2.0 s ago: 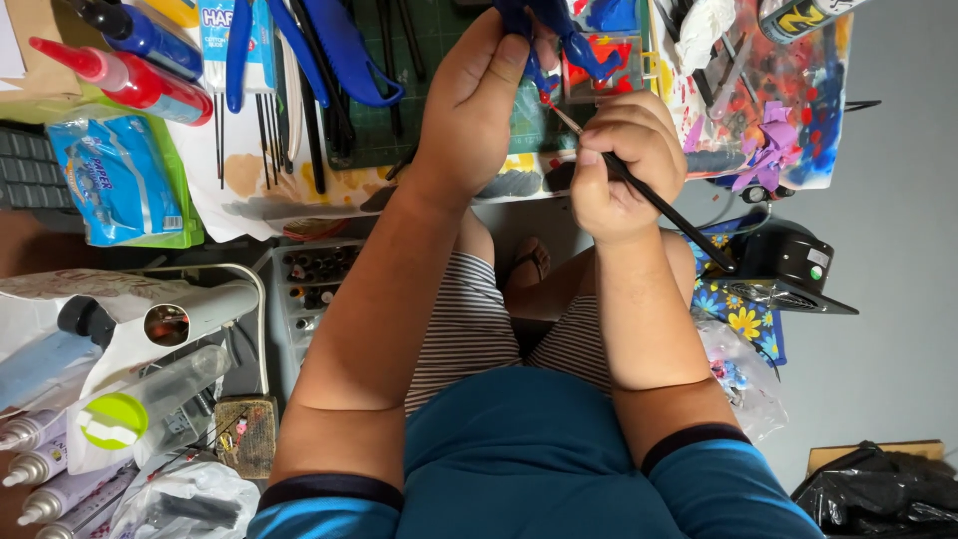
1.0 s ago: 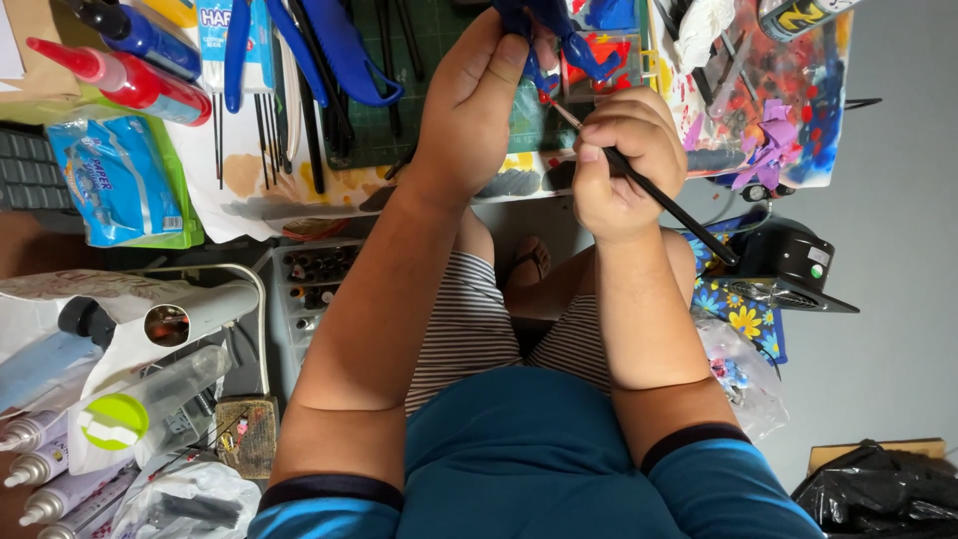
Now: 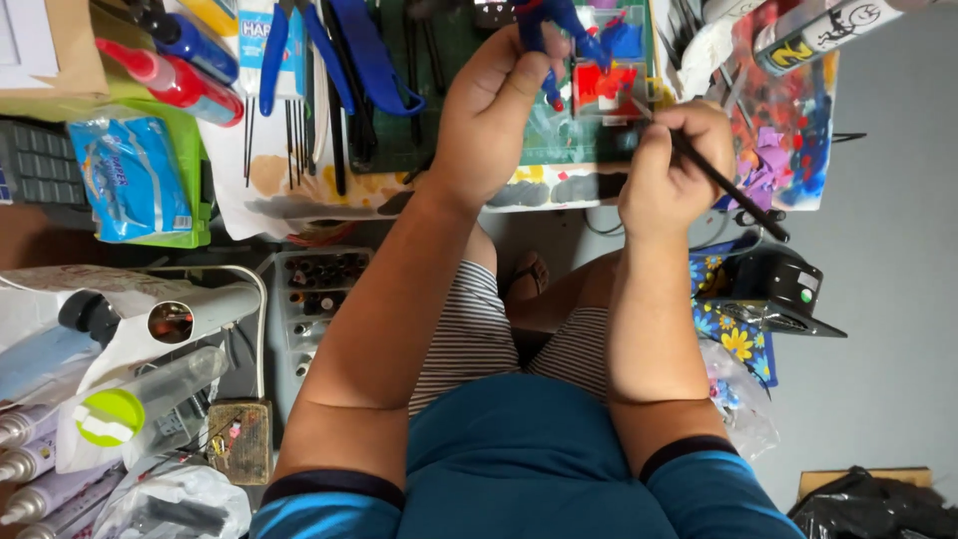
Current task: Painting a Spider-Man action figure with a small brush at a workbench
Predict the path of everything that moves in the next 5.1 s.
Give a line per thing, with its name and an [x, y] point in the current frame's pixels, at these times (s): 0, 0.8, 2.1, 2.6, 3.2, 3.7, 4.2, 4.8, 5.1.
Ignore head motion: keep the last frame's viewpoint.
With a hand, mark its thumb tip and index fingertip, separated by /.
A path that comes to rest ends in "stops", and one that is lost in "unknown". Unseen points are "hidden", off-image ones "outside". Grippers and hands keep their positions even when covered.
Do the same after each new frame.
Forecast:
Spider-Man action figure: [551, 15] [547, 34] [543, 41] stops
small black-handled paintbrush: [704, 166] [701, 185] [652, 193] [650, 190] [652, 191] [650, 193] [642, 199] [645, 196] [688, 175]
left hand: [533, 61]/[560, 50] [553, 64]/[554, 75] [554, 65]/[556, 66] [554, 65]/[554, 70] [555, 64]/[557, 72] [554, 58]/[557, 63] [555, 60]/[554, 66] [554, 59]/[549, 74] [550, 60]/[556, 49]
right hand: [664, 127]/[661, 129] [659, 142]/[656, 141] [609, 154]/[604, 154] [607, 151]/[602, 147] [610, 156]/[608, 152] [611, 158]/[611, 156] [597, 158]/[596, 155] [602, 156]/[603, 154] [647, 129]/[642, 128]

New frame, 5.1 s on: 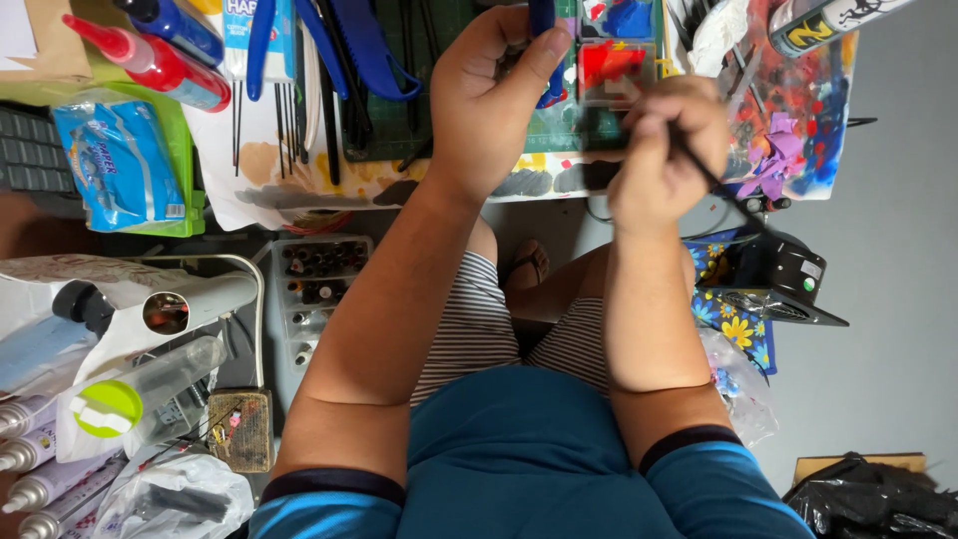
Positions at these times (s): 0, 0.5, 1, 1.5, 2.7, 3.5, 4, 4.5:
small black-handled paintbrush: [698, 165] [677, 114] [701, 176] [649, 189] stops
left hand: [554, 41]/[560, 28] [556, 40]/[535, 67] [557, 41]/[533, 74] [552, 39]/[550, 57] [554, 40]/[551, 59] [554, 41]/[555, 60] [556, 40]/[554, 57] [554, 41]/[544, 68]
right hand: [656, 115]/[650, 114] [628, 87]/[614, 90] [656, 132]/[643, 139] [613, 155]/[606, 148] stops

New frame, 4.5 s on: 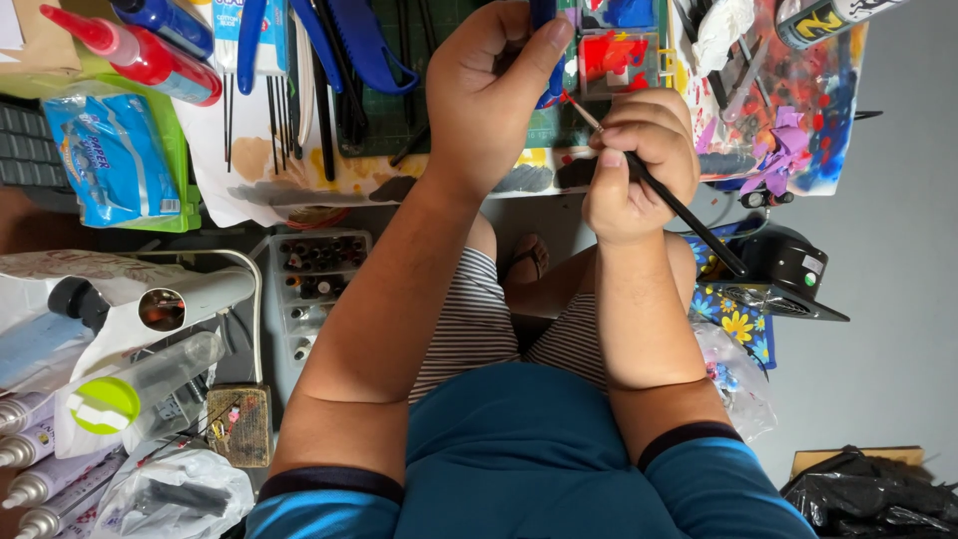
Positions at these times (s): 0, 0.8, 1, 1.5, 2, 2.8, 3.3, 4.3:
Spider-Man action figure: [543, 12] [542, 12] [542, 12] [541, 13] outside outside outside outside
small black-handled paintbrush: [656, 184] [654, 187] [655, 189] [653, 190] [705, 174] [672, 107] [715, 167] [682, 173]
left hand: [555, 32]/[545, 59] [556, 31]/[545, 59] [556, 30]/[552, 52] [554, 31]/[549, 56] [551, 26]/[553, 29] [528, 27]/[545, 25] [517, 22]/[551, 21] [537, 29]/[565, 27]
right hand: [613, 147]/[607, 142] [613, 149]/[605, 142] [613, 151]/[603, 147] [611, 149]/[602, 145] [678, 146]/[661, 135] [634, 84]/[627, 81] [676, 141]/[667, 126] [652, 145]/[646, 142]

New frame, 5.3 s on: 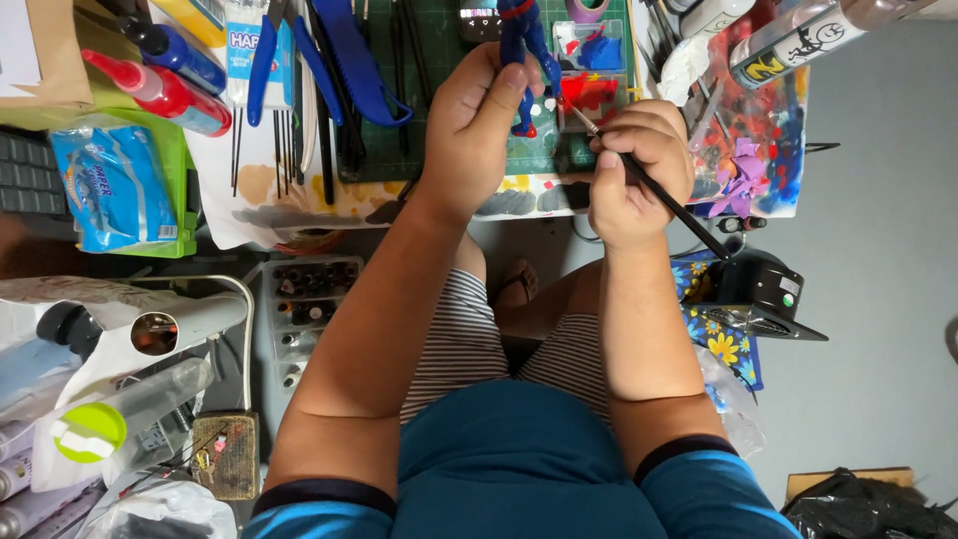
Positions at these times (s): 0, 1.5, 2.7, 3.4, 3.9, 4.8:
Spider-Man action figure: [521, 27] [522, 28] [526, 10] [524, 17] [538, 24] [622, 63]
small black-handled paintbrush: [647, 180] [651, 182] [710, 176] [696, 187] [674, 165] [686, 200]
left hand: [512, 70]/[534, 88] [514, 71]/[534, 91] [526, 87]/[550, 101] [523, 87]/[548, 97] [531, 86]/[554, 103] [587, 145]/[590, 135]
right hand: [613, 149]/[611, 144] [612, 148]/[608, 146] [673, 148]/[664, 146] [657, 155]/[646, 155] [651, 98]/[659, 84] [622, 145]/[684, 145]

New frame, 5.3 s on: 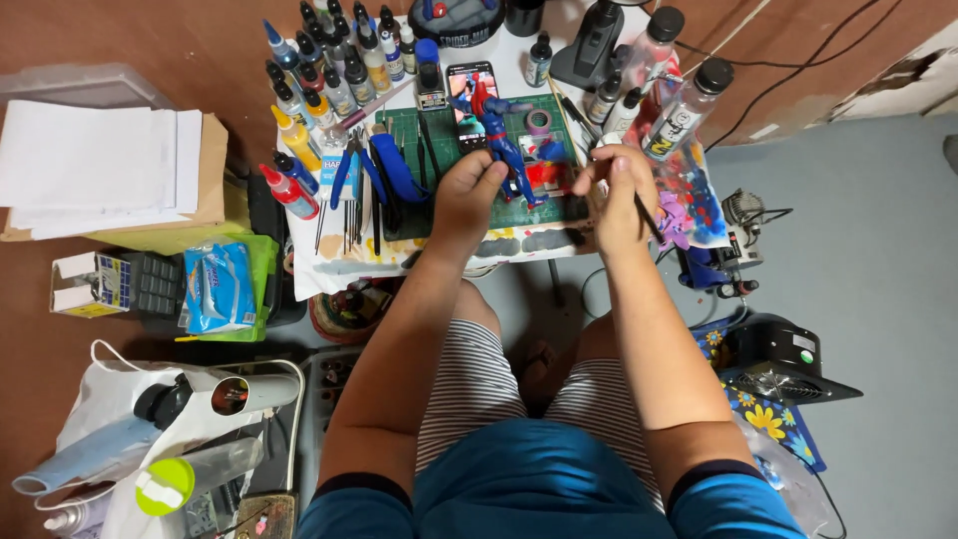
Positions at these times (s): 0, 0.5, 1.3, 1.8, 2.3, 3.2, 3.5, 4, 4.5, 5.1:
Spider-Man action figure: [495, 129] [481, 131] [481, 129] [491, 141] [498, 147] stops
small black-handled paintbrush: [636, 201] [609, 187] [629, 200] [585, 235] [570, 234] [571, 235] stops
left hand: [503, 167]/[505, 181] [494, 164]/[492, 171] [488, 162]/[498, 160] [489, 160]/[497, 154] stops
right hand: [625, 155]/[593, 151] [580, 179]/[578, 174] [603, 189]/[605, 180] [560, 221]/[561, 220] [546, 219]/[551, 218] stops

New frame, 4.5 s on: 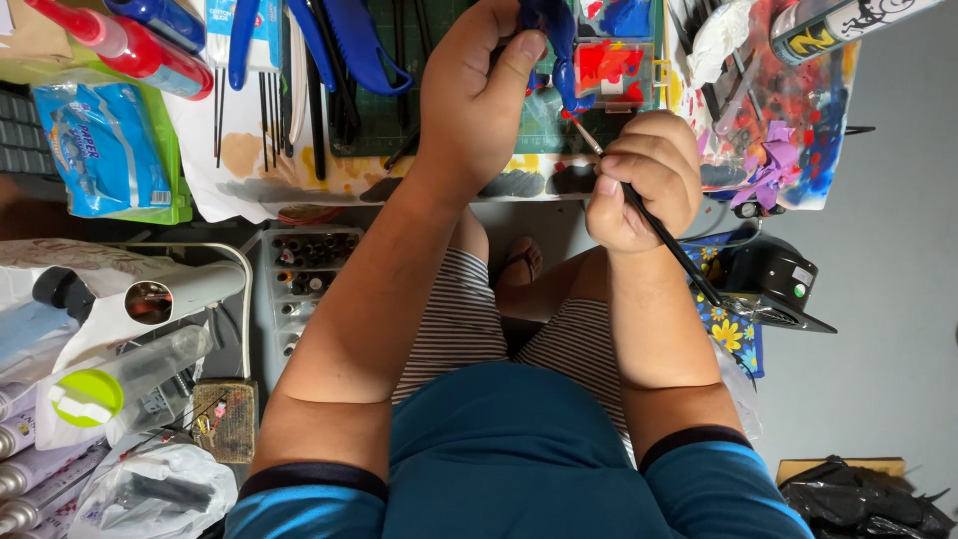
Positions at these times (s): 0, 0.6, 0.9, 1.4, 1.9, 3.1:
Spider-Man action figure: [554, 21] [553, 23] [551, 22] [553, 23] [552, 25] outside
small black-handled paintbrush: [647, 213] [645, 213] [646, 215] [645, 215] [645, 215] [711, 197]
right hand: [610, 176]/[612, 167] [614, 175]/[614, 168] [614, 177]/[615, 170] [610, 174]/[611, 167] [611, 176]/[611, 169] [677, 168]/[670, 163]

